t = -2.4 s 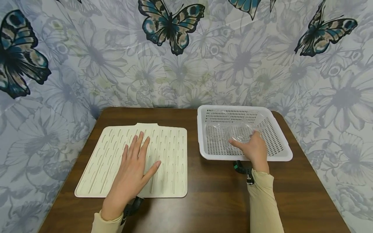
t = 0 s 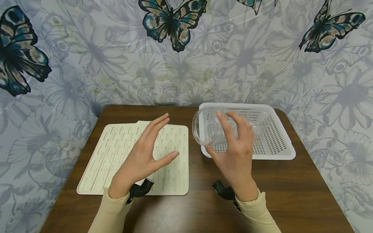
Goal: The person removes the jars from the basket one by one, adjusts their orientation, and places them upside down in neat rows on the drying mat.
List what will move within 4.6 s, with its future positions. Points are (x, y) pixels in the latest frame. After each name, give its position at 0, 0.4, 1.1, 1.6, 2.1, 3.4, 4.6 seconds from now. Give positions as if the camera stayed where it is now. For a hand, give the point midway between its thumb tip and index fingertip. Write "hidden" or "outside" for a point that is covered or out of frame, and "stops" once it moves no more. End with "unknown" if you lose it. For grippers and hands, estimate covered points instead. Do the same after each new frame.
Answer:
clear plastic jar: (217, 127) (206, 130) (200, 131) (198, 132) (196, 133) (199, 140) (201, 139)
left hand: (173, 136) (181, 132) (186, 133) (184, 134) (181, 134) (178, 141) (141, 143)
right hand: (211, 128) (197, 131) (189, 134) (187, 136) (190, 140) (214, 138) (217, 137)

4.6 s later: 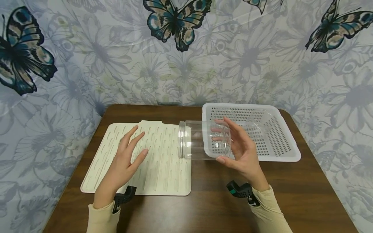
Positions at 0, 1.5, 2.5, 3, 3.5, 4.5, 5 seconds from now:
clear plastic jar: (205, 140) (186, 133) (132, 117) (121, 124) (116, 128) (112, 128) (116, 127)
left hand: (144, 143) (118, 168) stops
right hand: (220, 138) (196, 132) (129, 112) (114, 121) (107, 123) (101, 123) (112, 114)

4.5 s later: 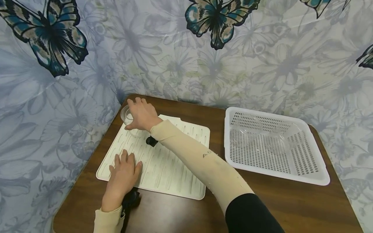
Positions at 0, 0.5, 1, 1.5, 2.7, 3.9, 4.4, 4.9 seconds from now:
clear plastic jar: (244, 137) (244, 137) (244, 137) (244, 137) (244, 137) (246, 135) (248, 133) (254, 132)
right hand: (125, 114) (138, 108) (181, 104) (228, 105) (265, 117) (254, 130) (251, 129) (256, 131)

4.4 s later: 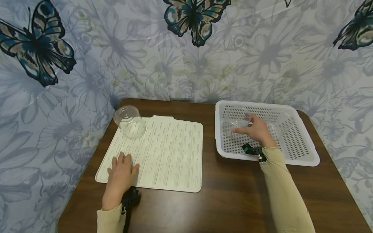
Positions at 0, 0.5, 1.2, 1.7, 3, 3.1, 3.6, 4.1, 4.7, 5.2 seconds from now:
clear plastic jar: (238, 125) (243, 124) (243, 112) (226, 117) (216, 124) (215, 124) (212, 124) (216, 129) (213, 131) (219, 128)
left hand: (133, 162) (132, 161) (150, 144) (172, 124) (199, 123) (198, 123) (194, 124) (198, 128) (194, 130) (171, 139)
right hand: (240, 121) (245, 122) (246, 113) (224, 119) (207, 129) (207, 130) (229, 128) (233, 125) (229, 128) (235, 126)

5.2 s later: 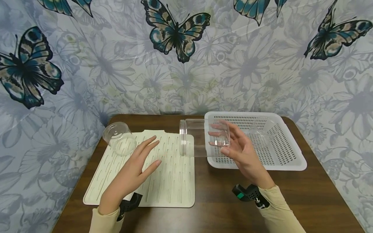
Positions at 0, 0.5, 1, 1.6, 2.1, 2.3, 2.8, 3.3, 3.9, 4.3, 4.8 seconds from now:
clear plastic jar: (205, 137) (205, 136) (205, 136) (196, 137) (183, 133) (178, 133) (167, 133) (160, 134) (152, 136) stops
left hand: (159, 151) (131, 173) (117, 183) stops
right hand: (220, 134) (221, 133) (222, 133) (213, 135) (188, 131) (179, 130) (164, 129) (155, 129) (146, 132) stops

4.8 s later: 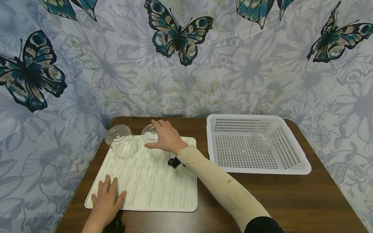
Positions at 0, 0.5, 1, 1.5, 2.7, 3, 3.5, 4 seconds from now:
right hand: (147, 133) (150, 132) (156, 135) (164, 140) (247, 112) (265, 115) (276, 122) (274, 128)

